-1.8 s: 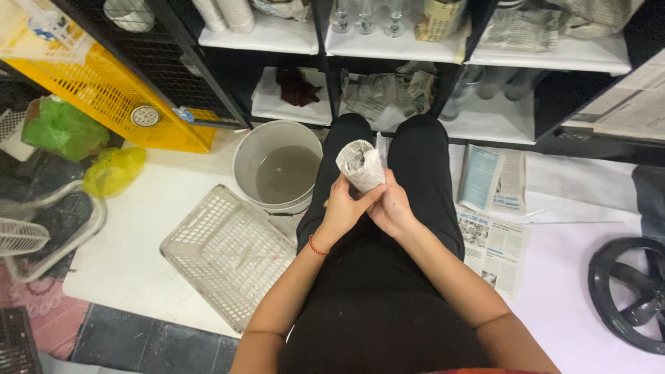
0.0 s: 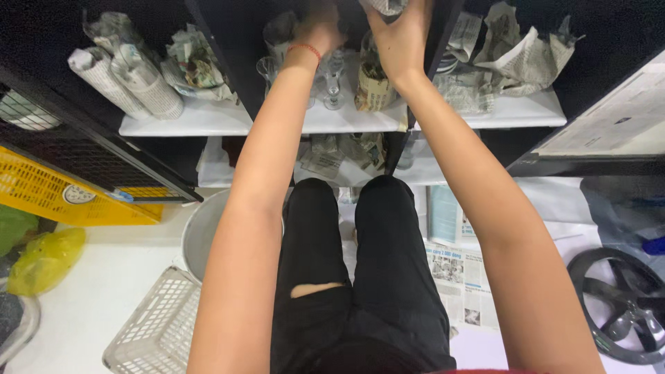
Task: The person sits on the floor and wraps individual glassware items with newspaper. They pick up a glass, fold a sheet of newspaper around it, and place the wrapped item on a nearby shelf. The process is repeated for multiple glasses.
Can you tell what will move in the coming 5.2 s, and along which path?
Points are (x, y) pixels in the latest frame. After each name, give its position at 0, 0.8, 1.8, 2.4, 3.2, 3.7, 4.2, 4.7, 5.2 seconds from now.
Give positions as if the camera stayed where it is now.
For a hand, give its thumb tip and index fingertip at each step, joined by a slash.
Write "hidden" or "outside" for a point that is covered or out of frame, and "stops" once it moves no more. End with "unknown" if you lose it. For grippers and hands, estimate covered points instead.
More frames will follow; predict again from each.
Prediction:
newspaper-wrapped glass: hidden (342, 31) hidden (330, 75) hidden hidden hidden hidden hidden
clear stemmed glass: hidden (288, 14) (312, 20) (340, 156) (315, 210) (334, 219) (344, 259) (363, 279) (369, 294)
newspaper sheet with blue headline: hidden hidden hidden hidden hidden (356, 190) (377, 234) (375, 239) (378, 251)
left hand: (349, 32)/(338, 1) (306, 1)/outside (321, 30)/outside (343, 159)/(336, 132) (304, 190)/(307, 182) (344, 206)/(340, 198) (360, 256)/(359, 237) (374, 288)/(373, 251) (388, 291)/(379, 270)

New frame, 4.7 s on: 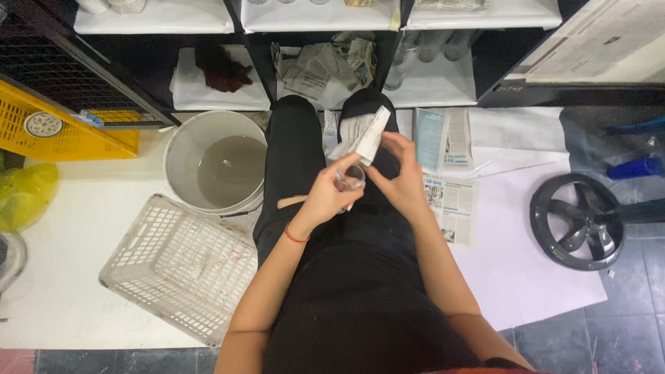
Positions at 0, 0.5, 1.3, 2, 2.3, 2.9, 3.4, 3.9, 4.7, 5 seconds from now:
clear stemmed glass: (350, 180) (356, 187) (317, 188) (329, 176) (316, 174) (372, 173) (369, 179) hidden hidden hidden
newspaper sheet with blue headline: (364, 137) (366, 147) (360, 155) (354, 134) (354, 165) (343, 176) (328, 140) (357, 166) (370, 216) (382, 210)
left hand: (361, 187)/(361, 152) (375, 184)/(367, 162) (319, 160)/(324, 156) (353, 170)/(341, 175) (330, 163)/(320, 158) (373, 187)/(369, 157) (377, 182)/(369, 149) (367, 177)/(349, 126) (369, 176)/(381, 176) (378, 171)/(370, 170)
right hand: (367, 170)/(384, 140) (384, 161)/(386, 157) (397, 162)/(413, 152) (352, 199)/(357, 165) (395, 166)/(399, 168) (403, 170)/(392, 158) (385, 179)/(382, 152) (395, 171)/(388, 156) (397, 198)/(393, 171) (404, 191)/(395, 157)

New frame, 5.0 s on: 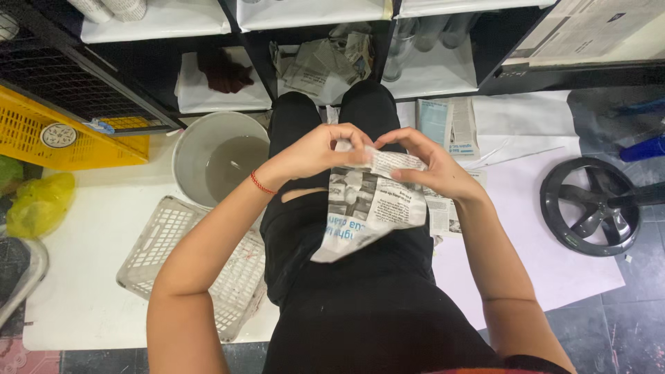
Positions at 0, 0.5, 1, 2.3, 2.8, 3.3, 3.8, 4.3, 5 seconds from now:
newspaper sheet with blue headline: (372, 197) (367, 190) (378, 201) (385, 202) (380, 199) (378, 198) (378, 190) (376, 188) (386, 196)
left hand: (366, 159)/(359, 159) (364, 180)/(378, 137) (368, 192)/(372, 186) (371, 206)/(386, 196) (377, 193)/(389, 197) (376, 198)/(391, 192) (383, 187)/(390, 189) (381, 189)/(392, 183) (387, 204)/(406, 197)
right hand: (393, 177)/(382, 145) (393, 179)/(386, 157) (394, 185)/(388, 158) (398, 195)/(385, 169) (398, 193)/(383, 172) (394, 186)/(383, 169) (391, 178)/(377, 163) (459, 157)/(398, 135) (416, 188)/(375, 173)

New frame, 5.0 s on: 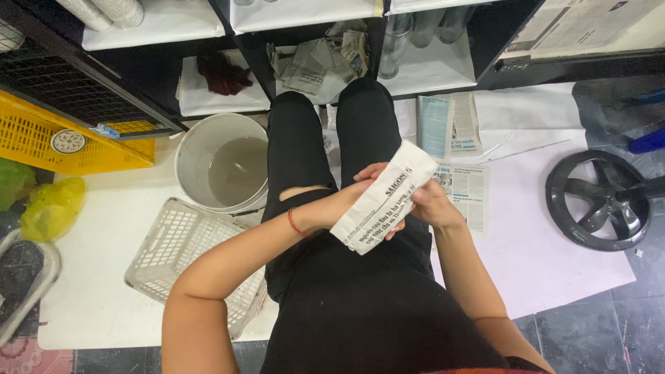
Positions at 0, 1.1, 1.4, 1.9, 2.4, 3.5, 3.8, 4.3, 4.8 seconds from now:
newspaper sheet with blue headline: (386, 197) (395, 195) (380, 189) (391, 184) (387, 180) (389, 181) (386, 165) (352, 140) outside
left hand: (387, 206)/(407, 198) (382, 195)/(398, 179) (368, 185)/(384, 172) (392, 207)/(376, 185) (395, 203)/(381, 183) (373, 187)/(376, 175) (376, 185)/(376, 155) (349, 122)/(351, 117) outside
right hand: (415, 189)/(374, 174) (400, 174)/(399, 164) (397, 161)/(394, 165) (415, 152)/(396, 164) (422, 154)/(400, 167) (418, 161)/(399, 173) (415, 154)/(398, 163) (356, 146)/(351, 129) outside

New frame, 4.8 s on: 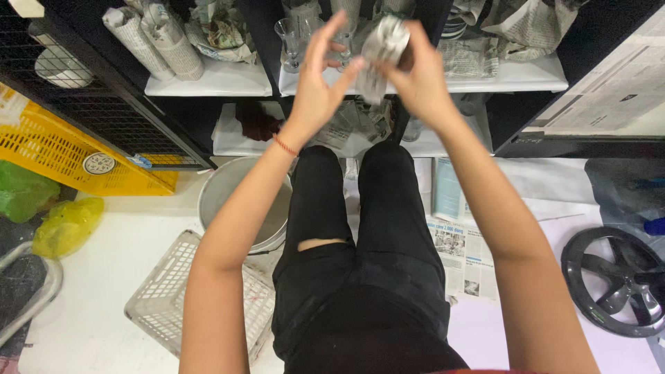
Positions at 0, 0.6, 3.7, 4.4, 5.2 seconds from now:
newspaper sheet with blue headline: (380, 54) (373, 72) hidden hidden hidden
left hand: (365, 73)/(347, 24) (376, 102)/(363, 59) (352, 36)/(333, 0) (339, 143)/(349, 133) (341, 152)/(343, 133)
right hand: (374, 67)/(389, 35) (371, 95)/(383, 58) (364, 6)/(370, 3) (370, 130)/(360, 111) (373, 120)/(375, 111)

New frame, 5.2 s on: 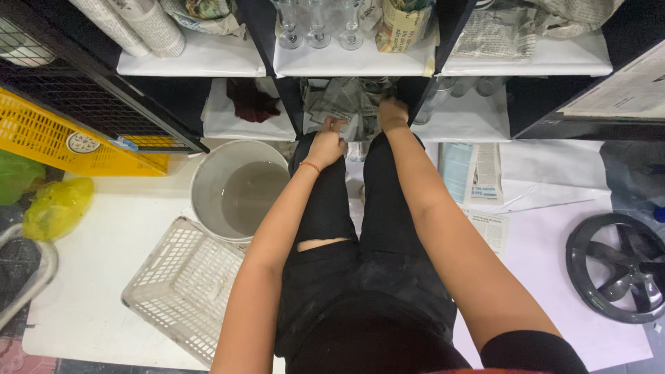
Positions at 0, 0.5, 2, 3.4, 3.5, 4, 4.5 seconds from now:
folded newspaper piece with dark photo: (370, 112) (361, 115) (370, 157) (303, 164) (325, 178) (312, 161) (324, 119)
left hand: (343, 140)/(345, 119) (344, 144)/(345, 124) (374, 179)/(360, 160) (289, 181)/(288, 153) (310, 175)/(299, 146) (306, 153)/(312, 151) (319, 123)/(326, 114)
right hand: (379, 105)/(382, 95) (359, 122)/(366, 86) (383, 167)/(388, 165) (365, 214)/(370, 207) (359, 218)/(360, 210) (341, 233)/(339, 218) (323, 2)/outside

